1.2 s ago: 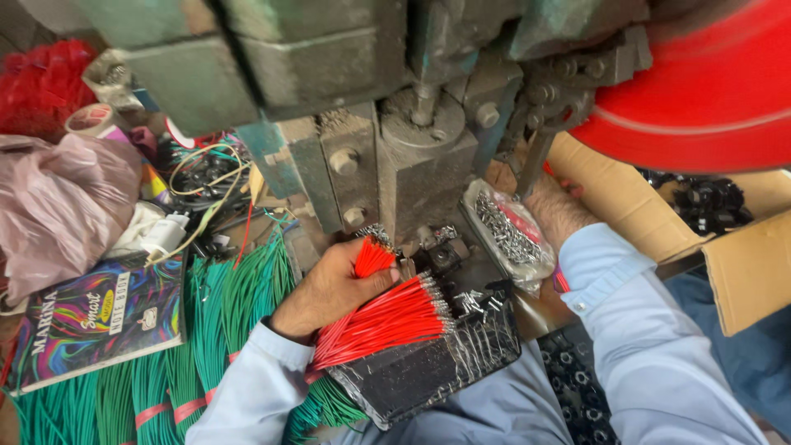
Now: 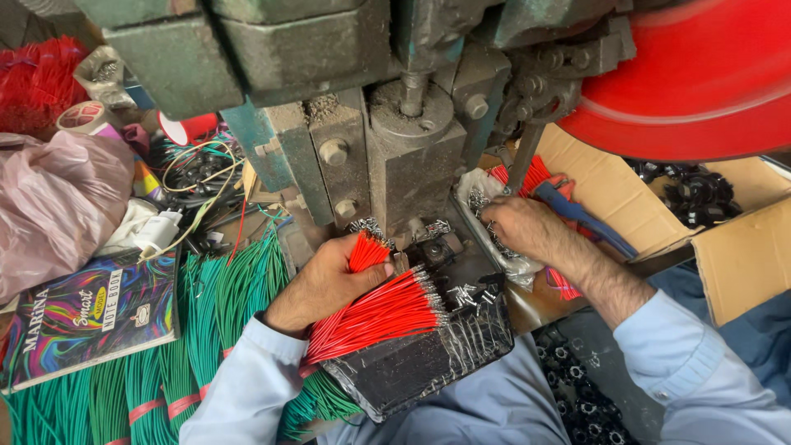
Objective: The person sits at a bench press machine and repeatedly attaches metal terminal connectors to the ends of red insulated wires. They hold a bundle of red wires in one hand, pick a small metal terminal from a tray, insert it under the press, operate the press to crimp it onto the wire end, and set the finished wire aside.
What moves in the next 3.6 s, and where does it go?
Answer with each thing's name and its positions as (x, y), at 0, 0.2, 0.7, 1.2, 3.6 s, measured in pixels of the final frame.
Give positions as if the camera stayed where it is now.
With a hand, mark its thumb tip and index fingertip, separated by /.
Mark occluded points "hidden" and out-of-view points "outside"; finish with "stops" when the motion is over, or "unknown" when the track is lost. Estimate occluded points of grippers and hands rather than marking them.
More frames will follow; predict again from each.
right hand: (500, 227)/(486, 219) (512, 226)/(497, 219) (488, 293)/(477, 288) (473, 285)/(471, 279) outside

